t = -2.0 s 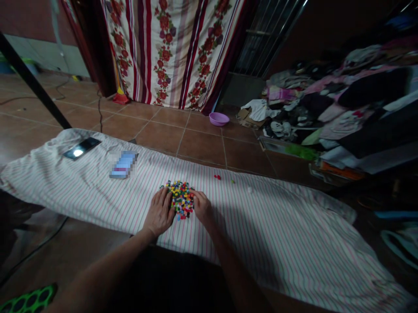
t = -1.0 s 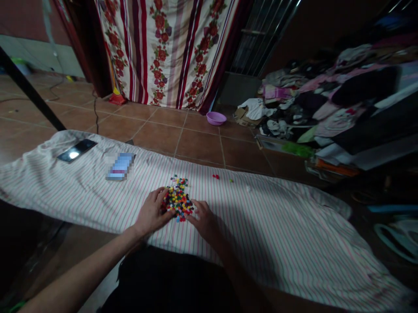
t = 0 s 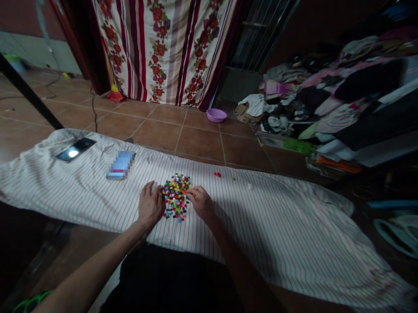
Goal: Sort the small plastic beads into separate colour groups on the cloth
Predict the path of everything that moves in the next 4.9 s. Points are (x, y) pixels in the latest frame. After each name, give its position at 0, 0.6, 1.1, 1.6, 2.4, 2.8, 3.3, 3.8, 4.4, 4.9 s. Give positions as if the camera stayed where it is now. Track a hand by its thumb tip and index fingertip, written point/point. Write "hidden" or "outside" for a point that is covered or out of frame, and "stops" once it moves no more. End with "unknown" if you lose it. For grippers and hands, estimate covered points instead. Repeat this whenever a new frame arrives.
orange bead: (186, 192) hidden hidden (219, 186) (219, 183) stops
left hand: (161, 195)/(163, 186) (166, 199)/(166, 190) (167, 201)/(169, 196) (170, 200)/(167, 192) (169, 201)/(170, 192) (169, 199)/(167, 190) stops
right hand: (189, 194)/(185, 194) (184, 194)/(180, 193) (181, 197)/(178, 196) (220, 188)/(216, 184) (221, 187)/(216, 181) (222, 185)/(215, 180) (218, 183)/(215, 181) (218, 183)/(215, 181) (186, 193)/(183, 193) (180, 196)/(178, 195)

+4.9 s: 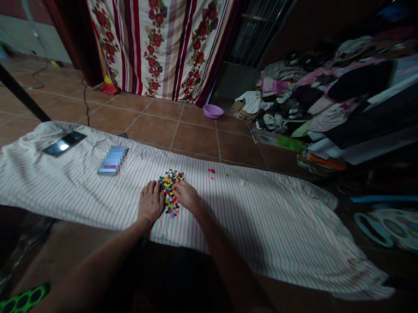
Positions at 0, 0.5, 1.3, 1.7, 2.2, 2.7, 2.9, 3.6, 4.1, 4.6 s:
orange bead: hidden (185, 187) (214, 180) (215, 180) (215, 180) (215, 180) hidden hidden hidden (214, 180)
right hand: (174, 191)/(172, 191) (186, 188)/(182, 186) (212, 180)/(210, 176) (212, 180)/(210, 176) (212, 181)/(209, 177) (213, 181)/(210, 177) (212, 177)/(211, 176) (211, 170)/(210, 170) stops

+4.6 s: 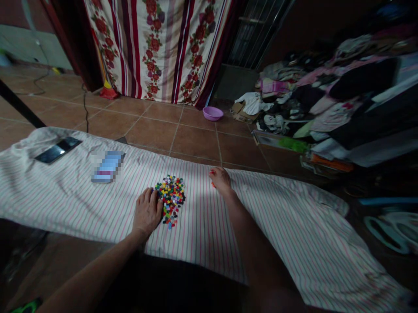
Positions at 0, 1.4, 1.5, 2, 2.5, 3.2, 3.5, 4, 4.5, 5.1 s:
orange bead: hidden hidden hidden hidden hidden hidden hidden (197, 197) (220, 188) (217, 185)
right hand: (211, 174)/(209, 172) (212, 174)/(209, 172) (212, 173)/(210, 170) (182, 196)/(178, 197) (182, 198)/(180, 197) (178, 198)/(177, 198) (179, 198)/(177, 198) (196, 197)/(195, 196) (220, 188)/(218, 185) (219, 187)/(215, 183)

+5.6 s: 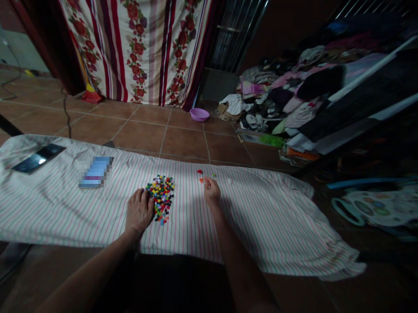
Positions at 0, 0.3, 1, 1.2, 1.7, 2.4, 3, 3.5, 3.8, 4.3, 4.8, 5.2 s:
orange bead: hidden (162, 223) (162, 223) (163, 223) (164, 219) (165, 217) (170, 215) (173, 213) (185, 205) (200, 192) (204, 183) (203, 182)
left hand: (151, 201)/(150, 192) (148, 199)/(149, 192) (147, 218)/(150, 205) (153, 226)/(147, 203) (153, 212)/(150, 196) (143, 208)/(144, 198) (149, 210)/(150, 199) stops
right hand: (207, 184)/(204, 178) (200, 190)/(197, 186) (171, 215)/(167, 215) (167, 219)/(165, 214) (168, 218)/(165, 216) (168, 218)/(166, 214) (165, 214)/(163, 214) (175, 209)/(175, 208) (186, 206)/(185, 203) (201, 191)/(201, 188) (202, 184)/(202, 180) (201, 182)/(201, 179)

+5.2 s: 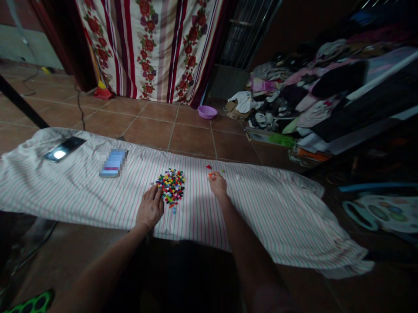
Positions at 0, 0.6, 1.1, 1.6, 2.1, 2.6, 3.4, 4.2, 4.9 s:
right hand: (210, 177)/(210, 174) (210, 176)/(211, 175) (212, 175)/(211, 175) (185, 195)/(184, 194) (173, 207)/(172, 206) (176, 208)/(173, 206) (173, 208)/(170, 205) (179, 204)/(176, 201) (181, 209)/(180, 207)

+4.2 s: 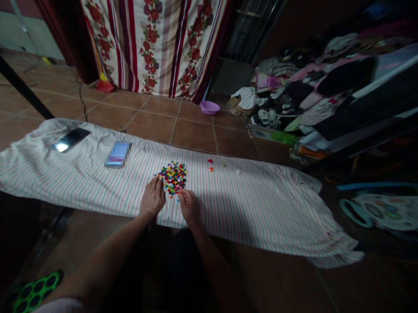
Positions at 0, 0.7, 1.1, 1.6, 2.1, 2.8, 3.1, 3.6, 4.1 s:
orange bead: (178, 192) (182, 197) (191, 192) (202, 186) (215, 174) stops

